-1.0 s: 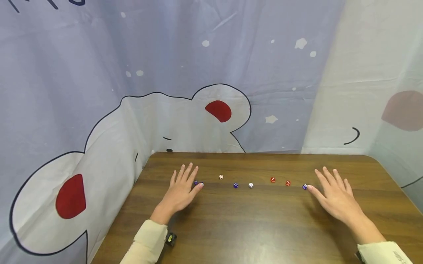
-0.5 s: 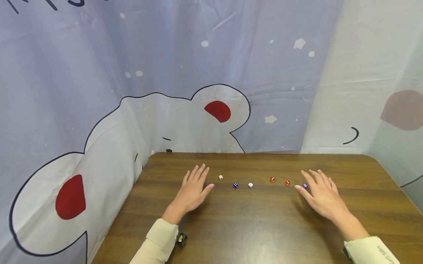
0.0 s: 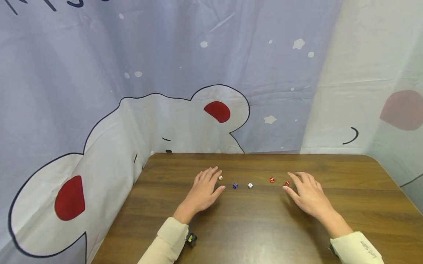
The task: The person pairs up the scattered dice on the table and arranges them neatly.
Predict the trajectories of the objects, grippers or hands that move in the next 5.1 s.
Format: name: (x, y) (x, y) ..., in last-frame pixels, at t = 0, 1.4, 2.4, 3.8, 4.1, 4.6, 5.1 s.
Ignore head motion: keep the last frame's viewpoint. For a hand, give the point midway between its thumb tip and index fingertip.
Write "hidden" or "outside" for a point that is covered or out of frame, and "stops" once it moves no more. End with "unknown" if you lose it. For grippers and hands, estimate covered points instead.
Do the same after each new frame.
white die: (250, 186) (250, 186) (250, 186) (251, 189) (251, 191) (251, 197) (250, 203)
left hand: (220, 177) (241, 183) (245, 185) (246, 189) (247, 191) (247, 197) (246, 202)
right hand: (282, 178) (255, 184) (249, 186) (250, 190) (251, 192) (250, 198) (248, 202)

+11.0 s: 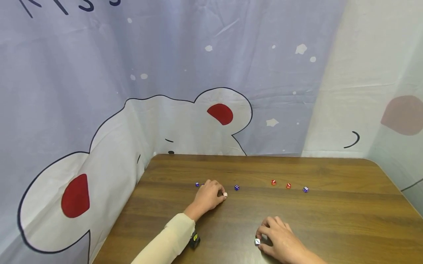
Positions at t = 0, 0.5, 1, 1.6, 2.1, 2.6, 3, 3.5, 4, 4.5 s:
white die with red pips: (225, 194) (229, 203) (232, 210) (236, 220) (241, 230) (243, 237) (246, 241) (249, 243) stops
left hand: (223, 195) (226, 204) (229, 211) (233, 221) (237, 230) (241, 237) (243, 242) (246, 245) stops

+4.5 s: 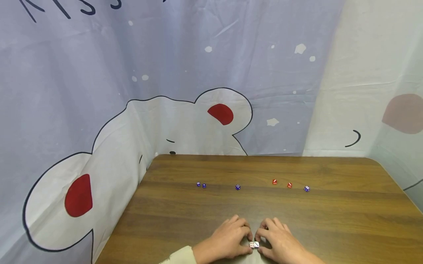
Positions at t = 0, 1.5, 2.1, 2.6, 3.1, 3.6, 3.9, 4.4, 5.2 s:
blue die: (237, 187) (237, 187) (238, 187) (239, 188) (240, 193) (242, 203) (244, 209) (244, 217) (248, 225)
left hand: (248, 245) (235, 186) (236, 186) (236, 188) (237, 193) (239, 203) (241, 209) (242, 216) (245, 226)

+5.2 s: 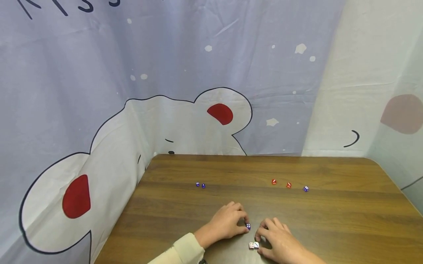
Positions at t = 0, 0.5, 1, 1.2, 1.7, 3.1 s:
right hand: (254, 246) (254, 244) (260, 219) (265, 211) (280, 195) (300, 187)

